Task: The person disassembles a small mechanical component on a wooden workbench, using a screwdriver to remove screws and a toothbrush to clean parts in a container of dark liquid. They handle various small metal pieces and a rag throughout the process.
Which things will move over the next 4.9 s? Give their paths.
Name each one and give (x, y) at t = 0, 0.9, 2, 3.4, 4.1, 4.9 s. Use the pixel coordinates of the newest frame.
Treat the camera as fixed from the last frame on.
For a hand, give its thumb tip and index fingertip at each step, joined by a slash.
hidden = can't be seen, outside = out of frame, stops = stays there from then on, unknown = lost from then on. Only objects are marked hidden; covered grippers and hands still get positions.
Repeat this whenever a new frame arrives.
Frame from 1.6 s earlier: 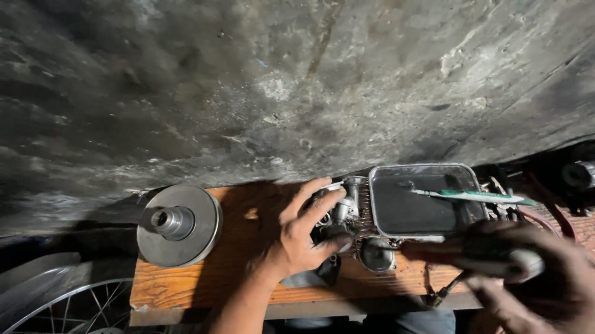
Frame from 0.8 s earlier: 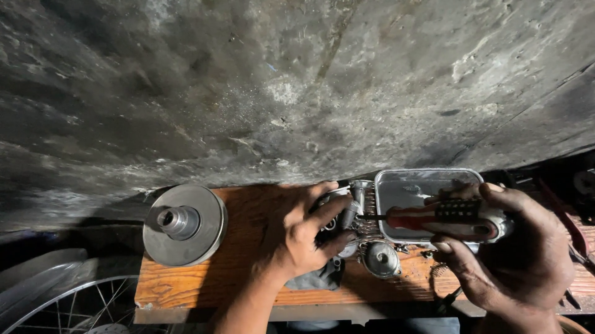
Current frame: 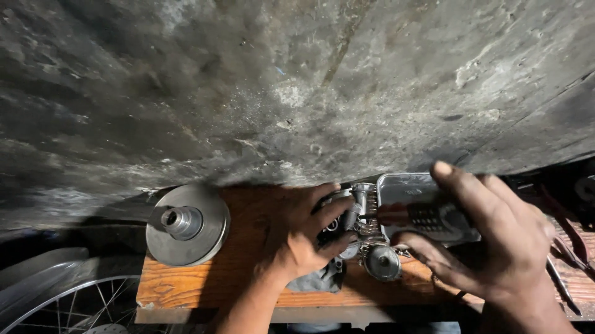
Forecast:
screwdriver with stars-and-stripes handle: (411, 217) (401, 196) (402, 203) (408, 201) (402, 193) (406, 191)
left hand: (354, 235)/(346, 199) (353, 231)/(348, 197) (355, 230)/(348, 197) (355, 230)/(348, 198) (354, 231)/(346, 197) (351, 272)/(336, 183)
right hand: (399, 238)/(447, 162) (387, 219)/(405, 145) (387, 235)/(397, 155) (425, 220)/(394, 156) (428, 215)/(403, 142) (421, 207)/(430, 140)

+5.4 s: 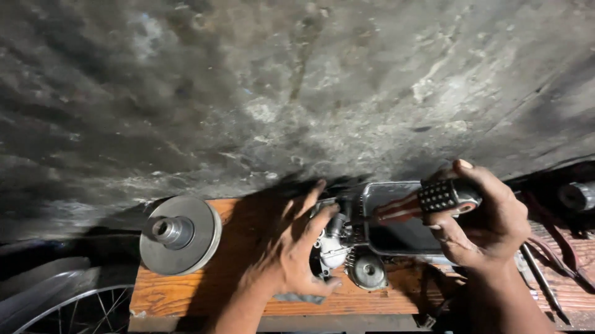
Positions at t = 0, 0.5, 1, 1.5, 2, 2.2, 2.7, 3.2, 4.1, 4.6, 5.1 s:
screwdriver with stars-and-stripes handle: (412, 206) (423, 210) (431, 214) (432, 212) (426, 213) stops
silver metal carburetor body: (329, 243) (336, 246) (341, 249) (340, 248) (337, 250) stops
left hand: (337, 284)/(333, 202) (349, 283)/(341, 216) (361, 289)/(352, 221) (362, 289)/(353, 222) (356, 292)/(348, 221) (354, 293)/(347, 219) (351, 288)/(344, 218) stops
right hand: (439, 220)/(469, 165) (440, 217)/(468, 179) (469, 213)/(453, 183) (474, 215)/(461, 182) (466, 215)/(458, 173) (460, 214)/(458, 179) (460, 207)/(464, 168) (462, 222)/(476, 172) (459, 226)/(467, 171) (456, 218)/(458, 186) (453, 216)/(469, 176)

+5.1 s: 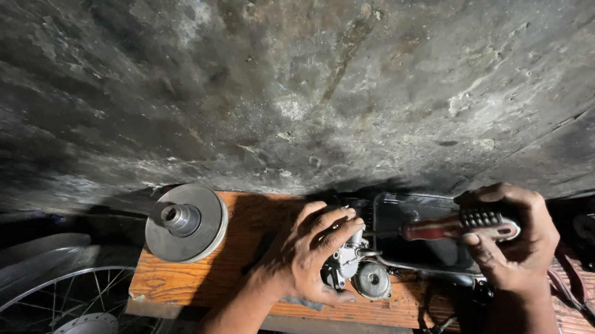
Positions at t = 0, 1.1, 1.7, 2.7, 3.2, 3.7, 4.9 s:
screwdriver with stars-and-stripes handle: (440, 228) (438, 227) (438, 227) (440, 225) (438, 226) (470, 229) (434, 222)
left hand: (355, 295)/(358, 222) (357, 297)/(359, 222) (356, 297)/(358, 220) (369, 295)/(363, 222) (361, 300)/(358, 219) (359, 300)/(358, 223) (362, 294)/(354, 220)
right hand: (471, 235)/(490, 196) (472, 239)/(492, 201) (470, 237)/(488, 200) (466, 238)/(486, 202) (466, 241)/(507, 190) (518, 246)/(564, 205) (473, 237)/(499, 201)

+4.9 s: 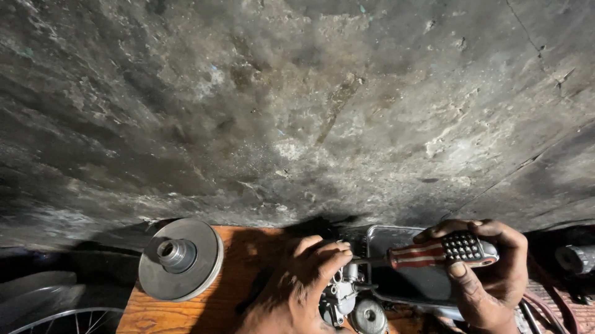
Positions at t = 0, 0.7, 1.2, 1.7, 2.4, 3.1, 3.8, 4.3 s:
screwdriver with stars-and-stripes handle: (423, 254) (425, 258) (428, 260) (426, 259) (429, 275) (426, 261) stops
left hand: (358, 330)/(348, 253) outside/(353, 257) outside/(355, 257) stops
right hand: (459, 268)/(480, 234) (470, 286)/(478, 228) (475, 286)/(481, 222) (460, 280)/(482, 220) (454, 271)/(484, 243) (466, 279)/(485, 217) (449, 283)/(493, 228) (453, 282)/(492, 219)

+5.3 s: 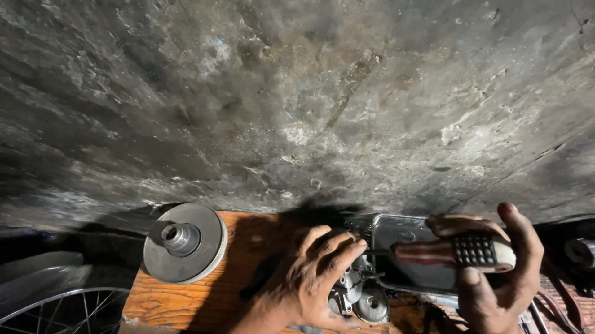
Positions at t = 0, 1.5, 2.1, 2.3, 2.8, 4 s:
screwdriver with stars-and-stripes handle: (433, 252) (433, 250) (431, 249) (435, 247) (473, 251) (446, 240)
left hand: (370, 325)/(361, 244) (370, 323)/(361, 245) (366, 325)/(362, 248) (368, 324)/(365, 245) (366, 325)/(367, 261) (364, 320)/(361, 252)
right hand: (469, 273)/(507, 208) (461, 276)/(506, 214) (458, 267)/(492, 230) (462, 267)/(509, 206) (508, 258)/(551, 214) (477, 250)/(504, 207)

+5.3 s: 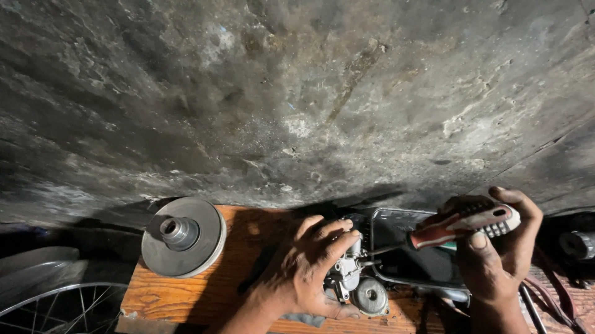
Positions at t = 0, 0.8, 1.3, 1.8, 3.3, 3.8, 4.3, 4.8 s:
screwdriver with stars-and-stripes handle: (441, 231) (446, 223) (458, 232) (457, 237) stops
silver metal carburetor body: (344, 269) (351, 263) (360, 251) (359, 260) (360, 266) stops
left hand: (359, 314)/(355, 234) (369, 314)/(366, 222) (369, 308)/(387, 214) (371, 311)/(388, 222) (376, 315)/(388, 233) stops
right hand: (477, 238)/(500, 196) (484, 223)/(495, 184) (490, 227)/(487, 210) (503, 235)/(494, 210) (495, 241)/(495, 206) (495, 237)/(489, 210) (499, 227)/(490, 209) (497, 238)/(494, 211)

